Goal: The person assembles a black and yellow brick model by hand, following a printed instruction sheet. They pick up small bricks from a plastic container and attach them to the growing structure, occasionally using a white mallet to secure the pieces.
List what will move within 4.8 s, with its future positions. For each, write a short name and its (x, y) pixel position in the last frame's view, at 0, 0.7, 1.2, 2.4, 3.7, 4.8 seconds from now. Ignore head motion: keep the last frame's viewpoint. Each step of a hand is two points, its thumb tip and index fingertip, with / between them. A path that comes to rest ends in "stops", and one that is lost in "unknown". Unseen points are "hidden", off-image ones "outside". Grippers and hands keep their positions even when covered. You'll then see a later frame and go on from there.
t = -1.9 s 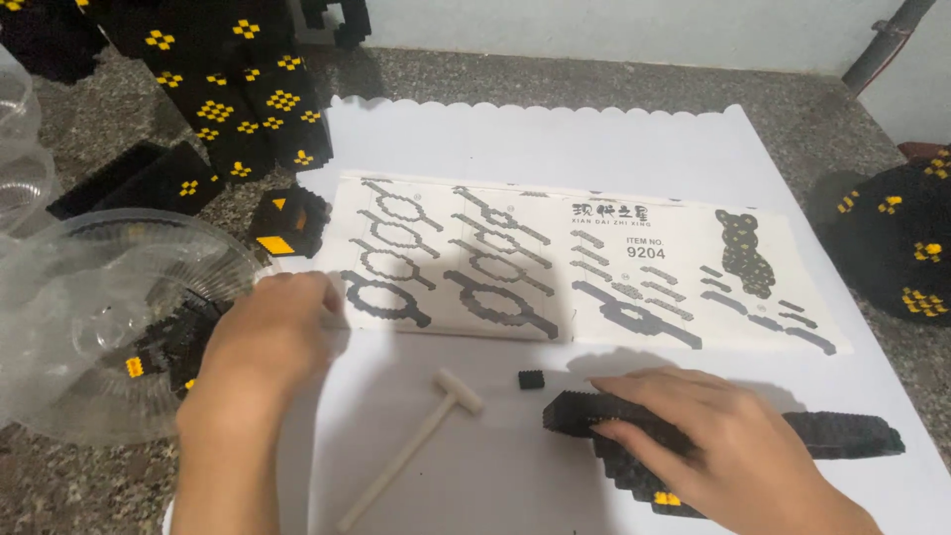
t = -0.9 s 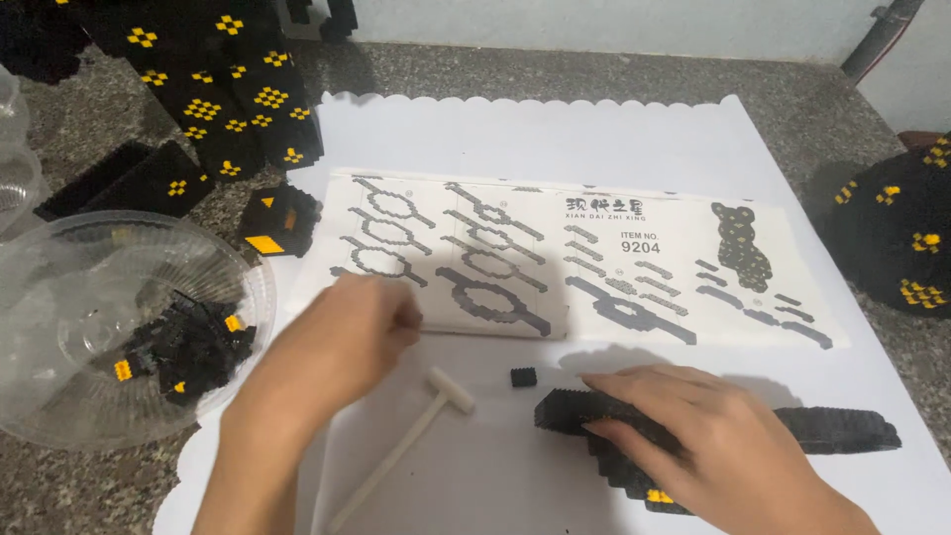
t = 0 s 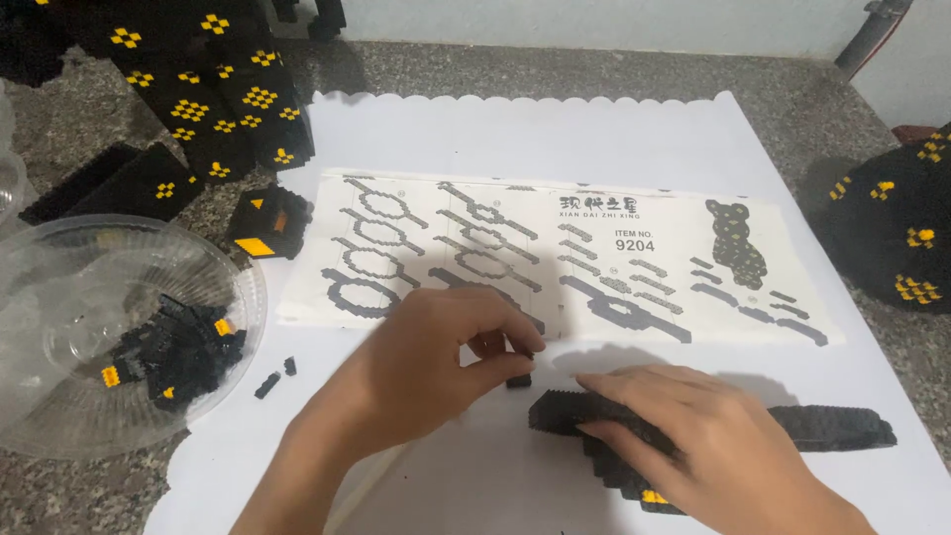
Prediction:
left hand: (522, 363)/(536, 353) (548, 410)/(562, 404) (556, 419)/(562, 415) (555, 420)/(558, 424) (540, 414)/(540, 431) (324, 327)/(328, 344)

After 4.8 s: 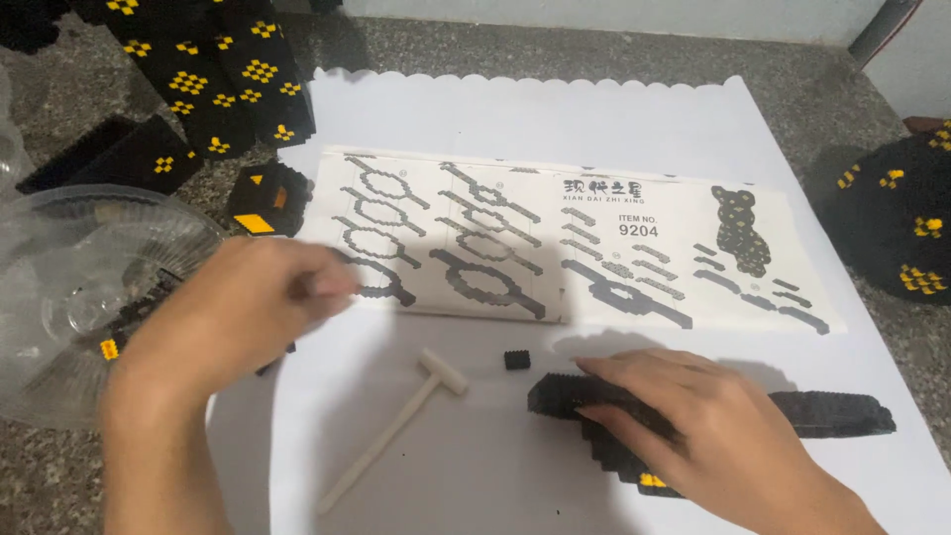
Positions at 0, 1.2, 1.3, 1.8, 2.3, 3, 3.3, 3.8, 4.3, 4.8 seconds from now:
long black and yellow brick assembly: (660, 421) (710, 381) (711, 378) (672, 360) (664, 372) stops
small square black brick: (517, 360) (527, 340) (534, 352) (550, 369) (568, 388) hidden hidden hidden hidden hidden
left hand: (323, 304)/(327, 321) (523, 350)/(546, 349) (532, 362)/(551, 369) (560, 447)/(584, 447) (555, 403)/(583, 392) (591, 483)/(616, 447) (596, 499)/(630, 461) (594, 503)/(626, 466) (590, 496)/(621, 473) (591, 489)/(623, 466)
right hand: (597, 417)/(585, 374) (638, 459)/(595, 429) (624, 491)/(589, 436) (630, 441)/(589, 424) (606, 498)/(593, 395) (604, 500)/(598, 437) (607, 503)/(594, 435) (606, 494)/(601, 439) (609, 498)/(593, 427) (608, 498)/(595, 431)

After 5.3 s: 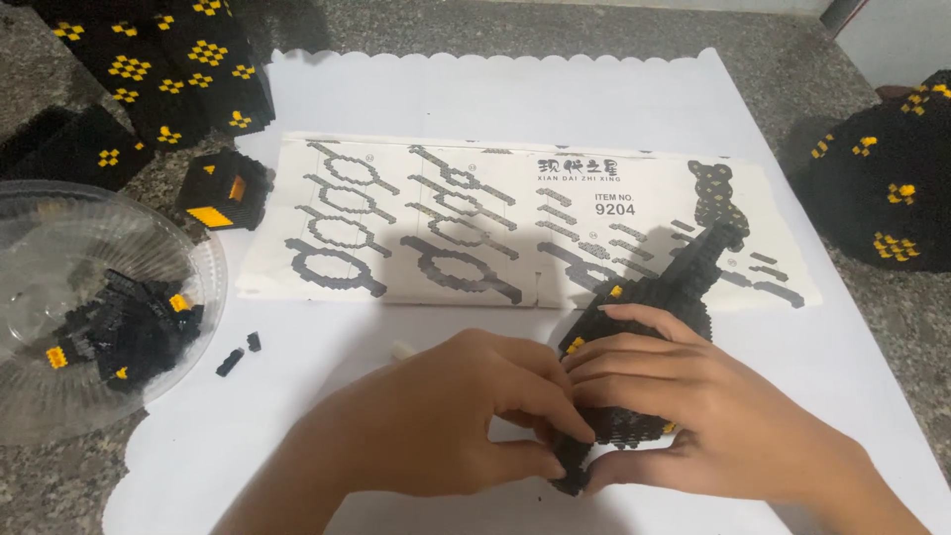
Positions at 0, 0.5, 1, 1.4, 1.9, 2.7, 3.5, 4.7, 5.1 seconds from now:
left hand: (555, 466)/(590, 449) (559, 452)/(595, 458) (562, 464)/(595, 452) (566, 469)/(576, 469) (566, 465)/(568, 470) (567, 470)/(565, 470) (550, 458)/(562, 485) (544, 456)/(542, 485) (549, 455)/(551, 474)

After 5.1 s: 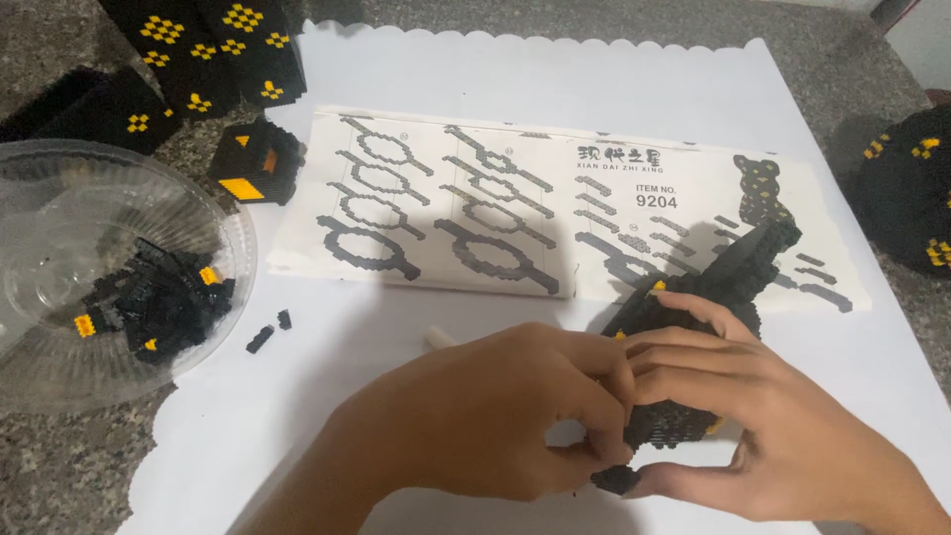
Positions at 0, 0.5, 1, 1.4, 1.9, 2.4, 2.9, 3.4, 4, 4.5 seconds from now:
left hand: (602, 453)/(606, 472) (606, 452)/(608, 472) (604, 459)/(612, 479) (600, 455)/(606, 480) (600, 453)/(611, 481) (597, 455)/(617, 483) (614, 455)/(618, 474) (613, 463)/(612, 475) (621, 461)/(614, 478) (591, 446)/(596, 485)

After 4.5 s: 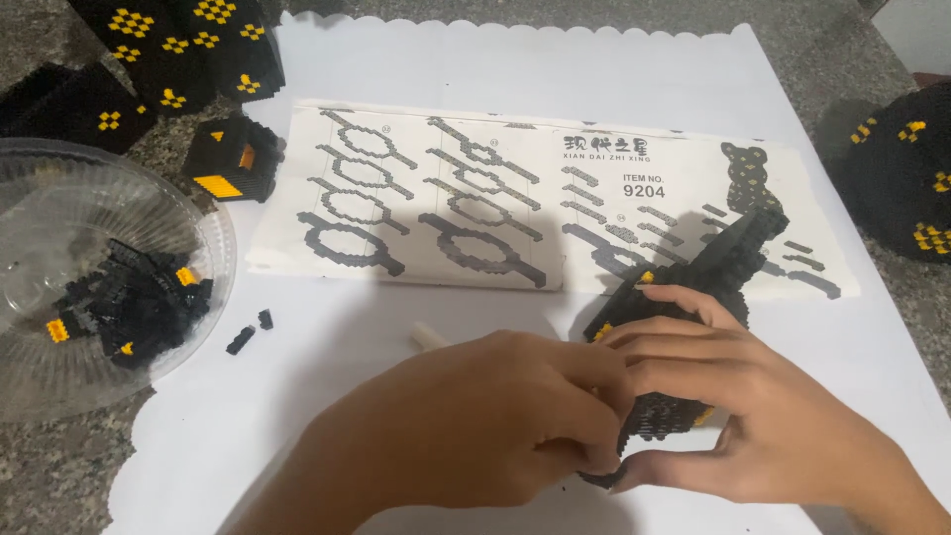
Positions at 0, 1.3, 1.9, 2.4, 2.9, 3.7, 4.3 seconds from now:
left hand: (576, 441)/(581, 480) (544, 435)/(553, 468) (596, 449)/(564, 462) (590, 447)/(570, 469) (584, 443)/(564, 465) (582, 440)/(565, 472) (541, 447)/(577, 480)

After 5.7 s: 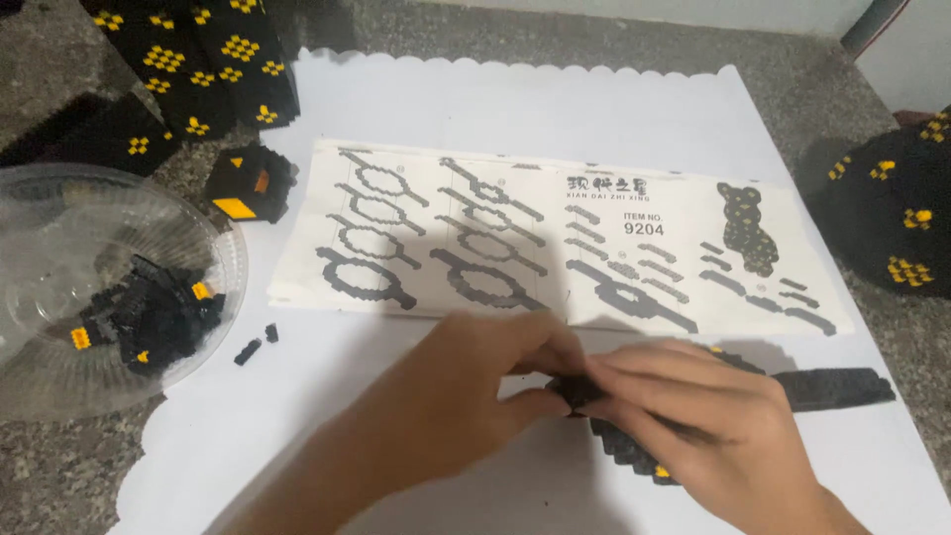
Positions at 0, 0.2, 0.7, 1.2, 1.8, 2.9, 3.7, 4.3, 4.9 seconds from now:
long black and yellow brick assembly: (688, 404) (688, 399) (695, 389) (690, 387) (691, 384) (691, 383) (678, 410) (671, 420) (674, 419)
left hand: (562, 399)/(578, 377) (569, 439)/(577, 354) (560, 415)/(576, 380) (568, 414)/(587, 373) (575, 413)/(590, 373) (575, 411)/(587, 370) (573, 421)/(584, 381) (568, 424)/(583, 387) (568, 422)/(579, 390)
right hand: (607, 409)/(592, 368) (612, 411)/(581, 391) (616, 429)/(594, 397) (606, 426)/(599, 405) (631, 440)/(615, 420) (627, 410)/(621, 435) (640, 426)/(623, 399) (630, 424)/(614, 408) (631, 426)/(613, 419)

